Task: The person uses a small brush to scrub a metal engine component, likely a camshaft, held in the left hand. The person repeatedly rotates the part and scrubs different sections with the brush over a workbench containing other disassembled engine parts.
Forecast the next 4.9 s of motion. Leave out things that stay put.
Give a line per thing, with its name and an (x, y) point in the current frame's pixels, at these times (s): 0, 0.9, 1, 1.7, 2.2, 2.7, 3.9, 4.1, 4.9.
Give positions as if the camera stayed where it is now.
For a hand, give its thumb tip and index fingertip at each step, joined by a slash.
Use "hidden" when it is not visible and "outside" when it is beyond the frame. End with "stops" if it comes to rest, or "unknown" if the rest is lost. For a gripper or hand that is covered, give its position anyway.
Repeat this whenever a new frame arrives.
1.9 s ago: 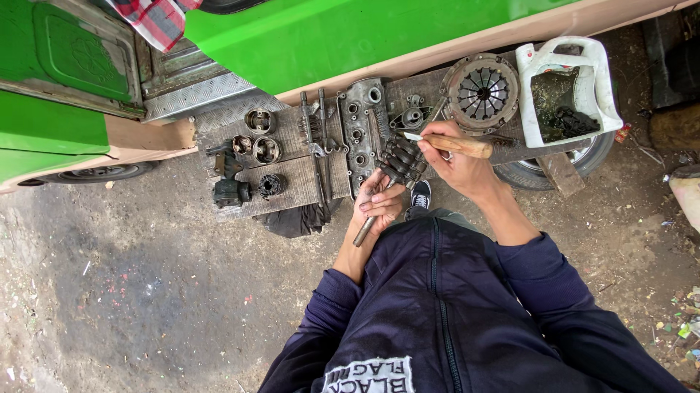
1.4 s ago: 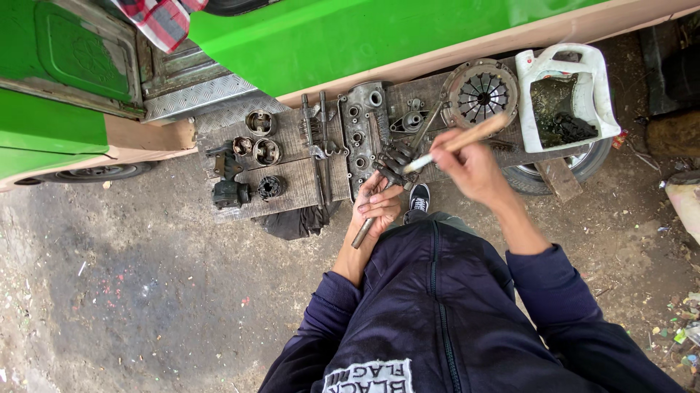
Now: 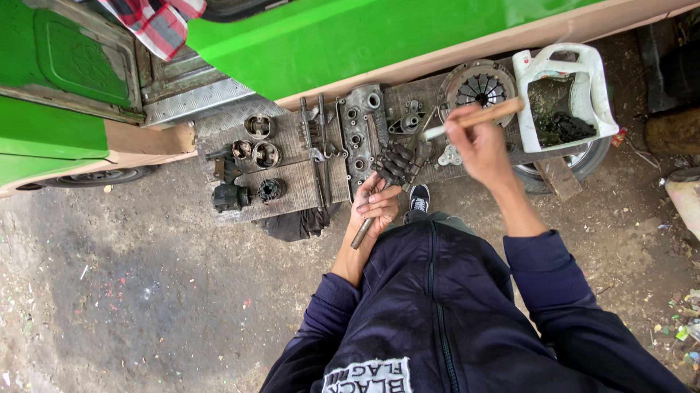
metal shaft with rocker arms: (396, 165) (397, 162) (399, 163) (408, 166) (415, 171) (414, 165) (421, 166) (423, 167) (430, 170)
small wooden-handled brush: (470, 120) (504, 116) (499, 112) (480, 111) (482, 113) stops
left hand: (375, 170)/(381, 182) (377, 171)/(374, 189) (379, 170)/(382, 183) (368, 156)/(415, 160) (410, 206)/(419, 185) (418, 198)/(411, 182) (413, 195)/(413, 167) (416, 201)/(417, 168) (422, 201)/(421, 157)
right hand: (446, 130)/(444, 130) (494, 100)/(492, 88) (488, 101)/(481, 93) (459, 97)/(455, 98) (461, 99)/(456, 100) (462, 98)/(457, 100) (463, 106)/(463, 108) stops

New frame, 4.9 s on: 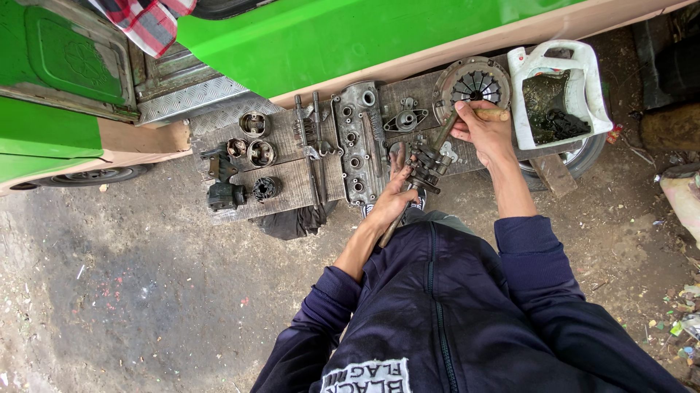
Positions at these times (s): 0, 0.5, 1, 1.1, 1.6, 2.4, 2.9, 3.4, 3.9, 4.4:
metal shaft with rocker arms: (425, 169) (426, 170) (411, 161) (408, 160) (404, 161) (419, 170) (416, 162) (405, 150) (393, 142) (379, 134)
small wooden-handled brush: (481, 114) (483, 114) (474, 125) (456, 147) (432, 141) (466, 113) (474, 112) (494, 138) (456, 161) (447, 152)
left hand: (418, 200)/(417, 156) (415, 200)/(416, 157) (405, 196)/(403, 148) (402, 196)/(401, 147) (402, 195)/(405, 144) (425, 198)/(407, 137) (412, 174)/(397, 185) (400, 169)/(395, 172) (391, 165)/(389, 174) (380, 161)/(375, 164)
right hand: (458, 105)/(458, 107) (458, 105)/(459, 109) (458, 110)/(455, 105) (439, 136)/(437, 123) (416, 129)/(411, 117) (449, 102)/(449, 94) (463, 99)/(462, 90) (492, 128)/(477, 116) (443, 154)/(450, 149) (431, 147)/(438, 140)

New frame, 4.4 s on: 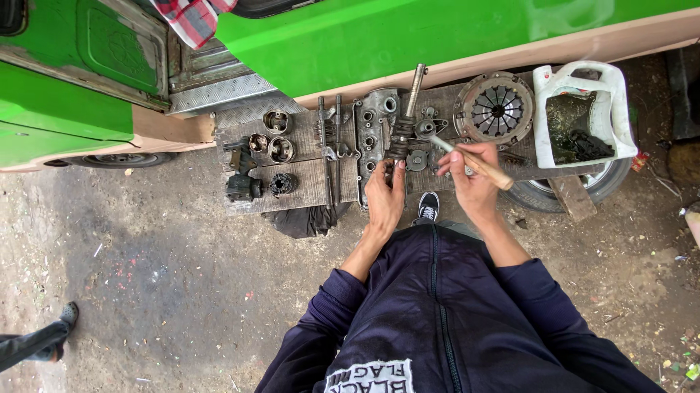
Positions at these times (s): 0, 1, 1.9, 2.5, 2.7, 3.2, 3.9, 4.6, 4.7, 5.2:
small wooden-handled brush: (468, 159) (458, 157) (476, 149) (455, 151) (464, 153) (476, 148) (455, 153) (454, 150) (471, 134) (473, 130)
right hand: (453, 154)/(460, 148) (443, 156)/(449, 149) (458, 139)/(462, 132) (447, 146)/(445, 144) (457, 143)/(457, 141) (461, 138)/(464, 135) (442, 149)/(446, 143) (441, 149)/(443, 143) (455, 131)/(455, 130) (461, 124)/(458, 124)

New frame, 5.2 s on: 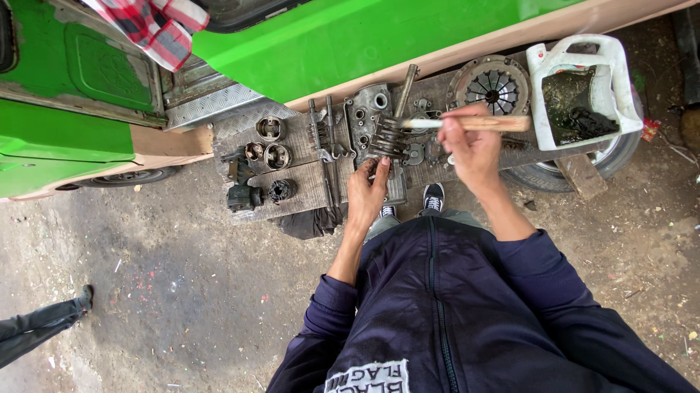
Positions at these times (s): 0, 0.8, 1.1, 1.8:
small wooden-handled brush: (463, 123) (445, 139) (467, 123) (464, 139)
right hand: (449, 118)/(447, 118) (428, 141)/(427, 139) (454, 120)/(453, 118) (452, 128)/(449, 135)

